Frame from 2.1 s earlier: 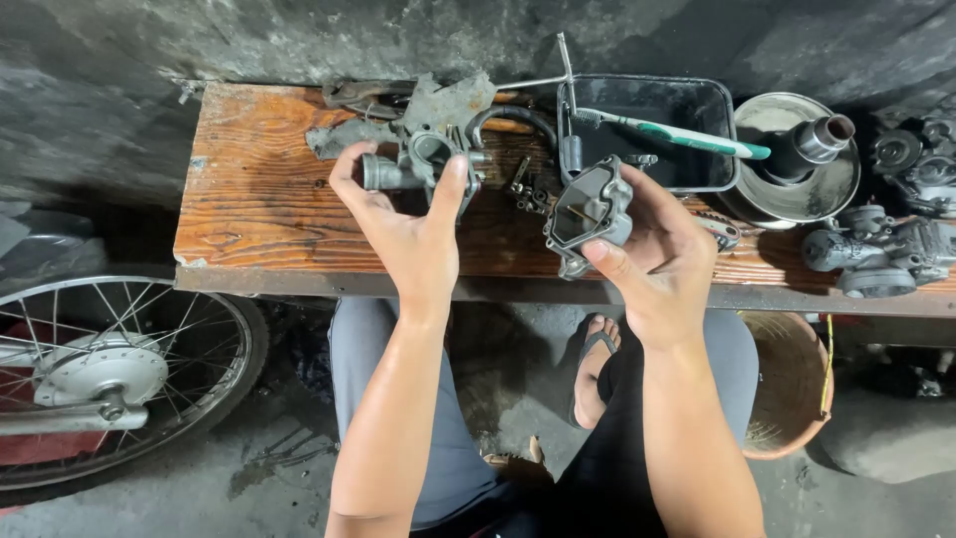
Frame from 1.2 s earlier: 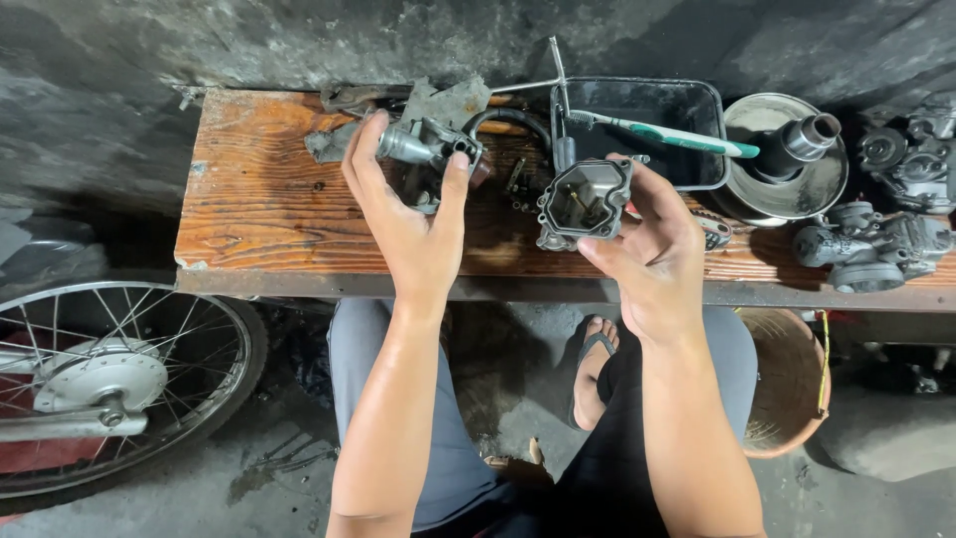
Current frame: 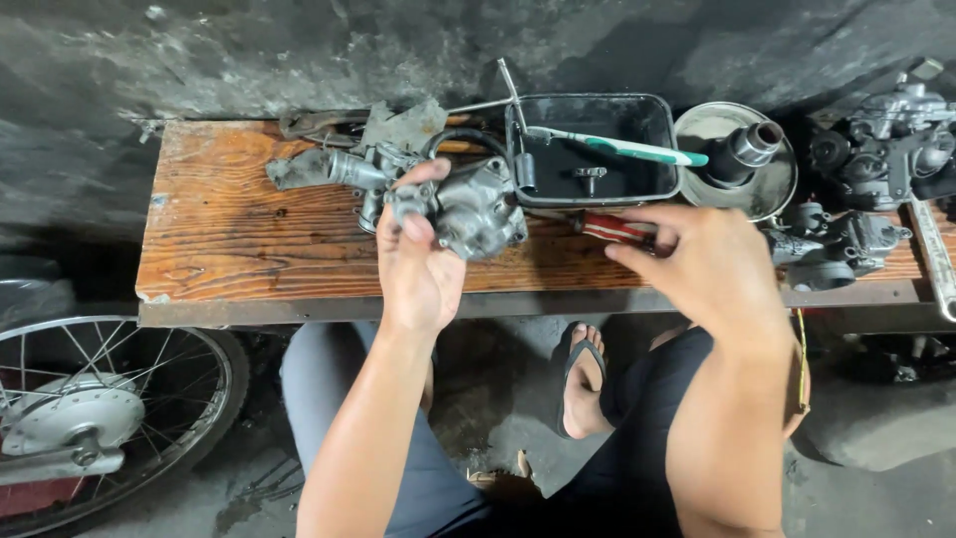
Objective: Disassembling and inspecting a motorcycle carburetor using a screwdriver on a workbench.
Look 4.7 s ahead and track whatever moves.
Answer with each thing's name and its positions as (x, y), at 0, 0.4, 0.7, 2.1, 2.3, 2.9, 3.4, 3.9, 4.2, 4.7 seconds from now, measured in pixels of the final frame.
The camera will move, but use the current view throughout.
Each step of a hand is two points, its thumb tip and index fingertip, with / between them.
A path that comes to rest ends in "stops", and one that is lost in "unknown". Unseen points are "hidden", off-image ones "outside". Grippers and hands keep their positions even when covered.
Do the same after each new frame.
gray carburetor float bowl: (474, 209) (482, 197) (481, 230) (480, 230) (481, 231) (485, 234) (475, 222) stops
screwdriver with American flag handle: (612, 227) (617, 244) (638, 244) (626, 242) (626, 242) (636, 229) (620, 199) (622, 197) (625, 190) (630, 181)
left hand: (414, 224)/(438, 175) (444, 185)/(469, 159) (454, 220)/(481, 195) (500, 229)/(513, 203) (499, 227)/(514, 205) (513, 228)/(520, 209) (492, 206)/(499, 183) (492, 208)/(497, 183) (502, 210)/(503, 185) (503, 210)/(505, 186)
right hand: (614, 247)/(620, 218) (615, 256)/(625, 231) (640, 270)/(654, 232) (638, 253)/(636, 234) (639, 255)/(632, 231) (687, 194)/(675, 221) (729, 184)/(700, 134) (690, 170)/(707, 136) (743, 163)/(694, 149) (667, 216)/(705, 121)

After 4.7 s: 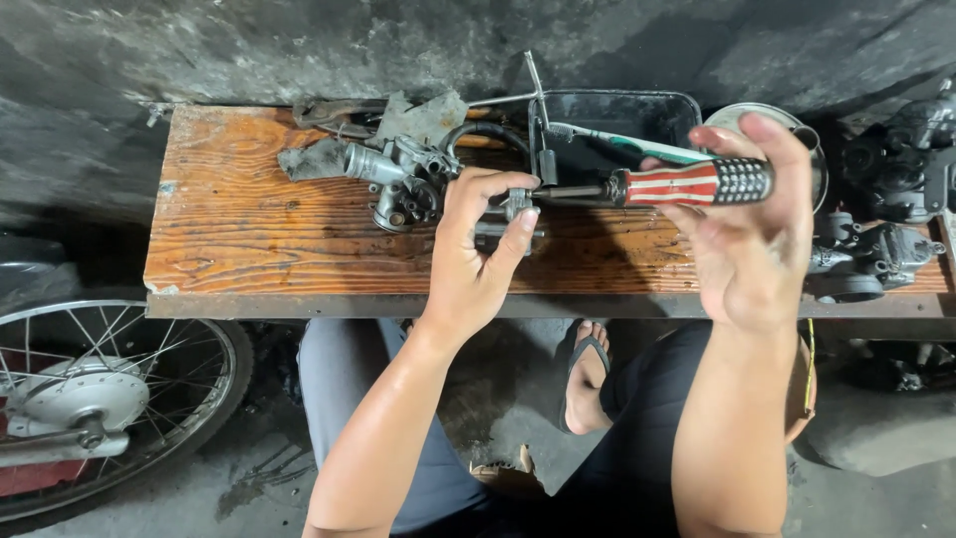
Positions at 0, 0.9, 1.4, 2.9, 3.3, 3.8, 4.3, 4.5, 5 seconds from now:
right hand: (700, 225)/(748, 126) (702, 211)/(754, 137) (752, 175)/(750, 131) (734, 188)/(733, 153) (722, 212)/(743, 150) (725, 202)/(733, 152) (693, 220)/(739, 152) (717, 198)/(746, 145) (717, 207)/(750, 149)

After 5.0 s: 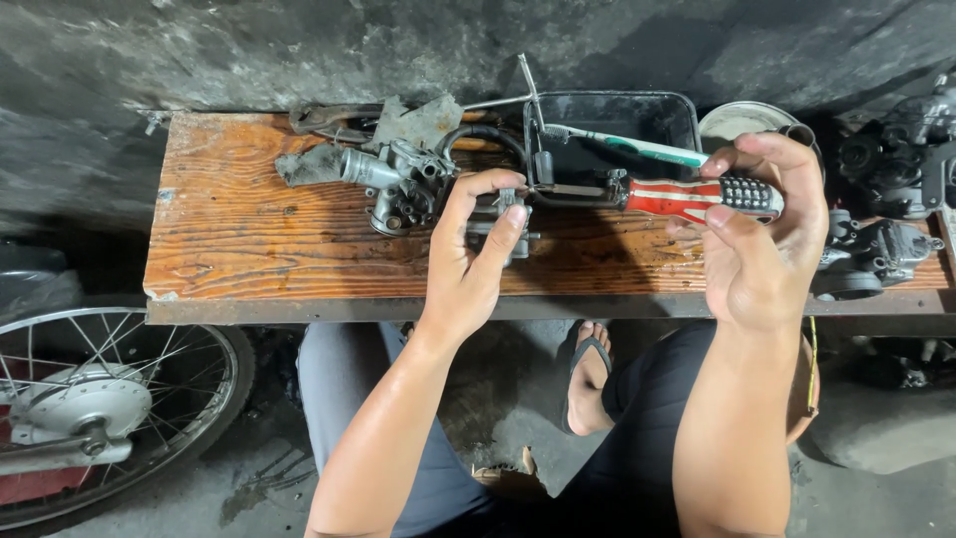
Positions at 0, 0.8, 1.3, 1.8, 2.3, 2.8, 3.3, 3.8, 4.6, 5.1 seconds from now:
screwdriver with American flag handle: (663, 196) (646, 196) (662, 203) (656, 208) (655, 208) (659, 208) (659, 209) (664, 225) (662, 217) (657, 202)
left hand: (515, 210)/(520, 185) (505, 208)/(507, 182) (483, 202)/(495, 176) (482, 206)/(497, 196) (486, 210)/(501, 193) (488, 213)/(501, 193) (493, 220)/(504, 195) (517, 244)/(512, 207) (512, 237)/(505, 204) (509, 236)/(499, 202)
right hand: (711, 206)/(743, 148) (673, 202)/(690, 161) (712, 217)/(730, 171) (699, 221)/(720, 180) (700, 219)/(717, 182) (702, 220)/(721, 182) (702, 213)/(720, 183) (717, 216)/(720, 193) (752, 201)/(748, 172) (674, 237)/(746, 162)

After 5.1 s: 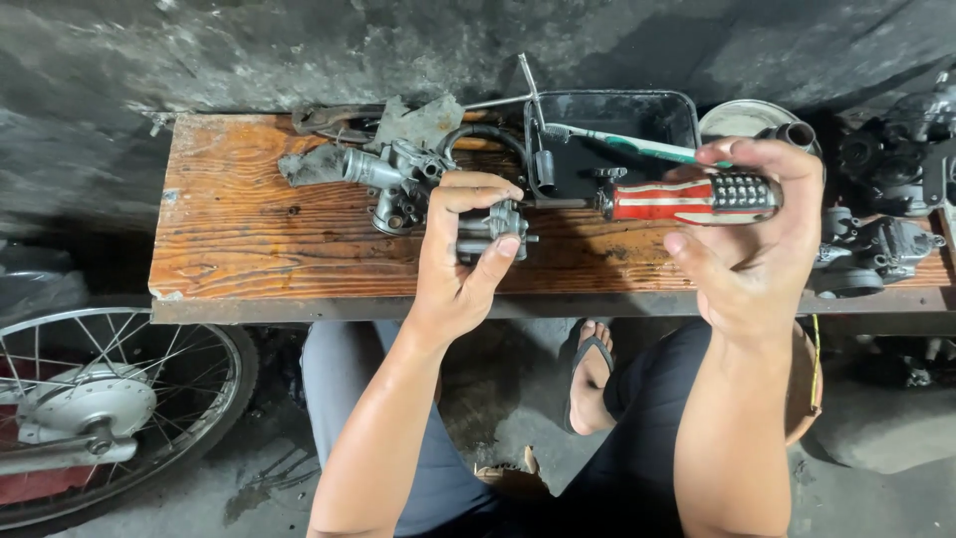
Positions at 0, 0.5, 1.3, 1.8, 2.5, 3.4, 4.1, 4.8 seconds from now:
right hand: (673, 235)/(744, 160) (726, 203)/(726, 170) (683, 235)/(735, 160) (701, 207)/(734, 158) (669, 230)/(733, 157) (687, 229)/(729, 160) (691, 228)/(730, 153) (719, 199)/(716, 167)

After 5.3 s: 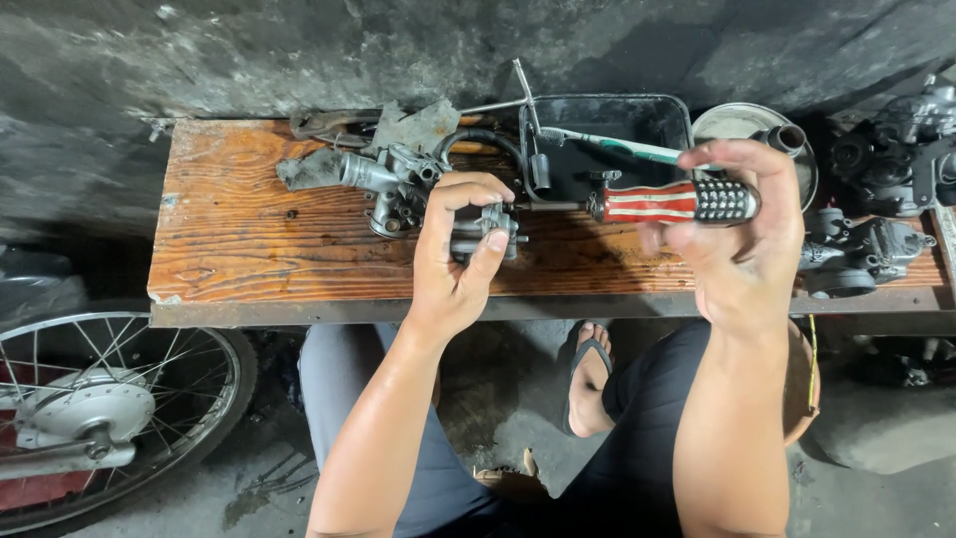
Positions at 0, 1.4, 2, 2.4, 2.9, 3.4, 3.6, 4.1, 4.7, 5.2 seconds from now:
screwdriver with American flag handle: (642, 205) (642, 204) (642, 208) (642, 207) (646, 232) (635, 235) (629, 231) (623, 223) (666, 222) (666, 222)
left hand: (499, 229)/(497, 202) (494, 224)/(492, 200) (495, 223)/(492, 200) (491, 221)/(488, 198) (476, 223)/(476, 197) (458, 217)/(468, 194) (460, 218)/(473, 196) (467, 215)/(487, 198) (499, 216)/(517, 205) (507, 224)/(517, 205)
right hand: (681, 234)/(715, 161) (678, 221)/(710, 164) (695, 198)/(702, 171) (699, 196)/(702, 178) (685, 225)/(691, 223) (646, 260)/(653, 233) (642, 254)/(649, 232) (648, 246)/(657, 235) (552, 239)/(556, 215) (531, 230)/(533, 223)

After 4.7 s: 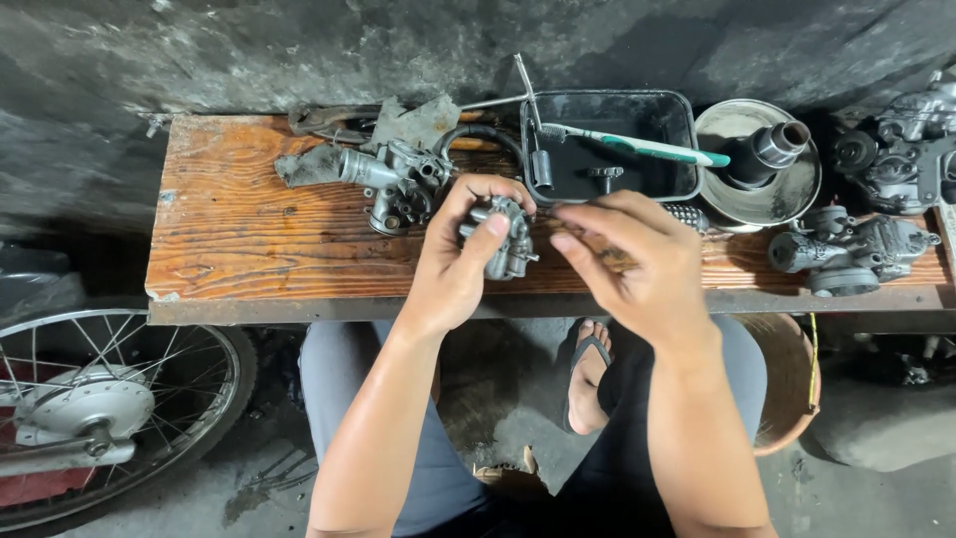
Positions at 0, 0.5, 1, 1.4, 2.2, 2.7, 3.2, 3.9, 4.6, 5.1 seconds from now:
gray carburetor float bowl: (502, 238) (498, 240) (486, 234) (484, 231) (487, 231) (491, 231) (503, 216) (534, 190) (539, 192) (533, 178)
small gray metal pump cover: hidden (512, 221) (483, 207) (483, 203) (558, 194) (561, 182) hidden hidden hidden hidden
left hand: (501, 215)/(519, 203) (509, 222)/(520, 203) (474, 209)/(494, 196) (474, 209)/(490, 190) (481, 203)/(498, 184) (451, 199)/(489, 184) (465, 205)/(497, 156) (538, 231)/(473, 142) (545, 243)/(486, 150) (536, 236)/(494, 150)
right hand: (554, 238)/(559, 213) (533, 228)/(536, 221) (543, 236)/(542, 225) (528, 218)/(522, 207) (568, 204)/(573, 191) (589, 184)/(583, 174) (517, 251)/(523, 188) (589, 196)/(569, 170) (591, 202)/(565, 176) (548, 230)/(577, 173)

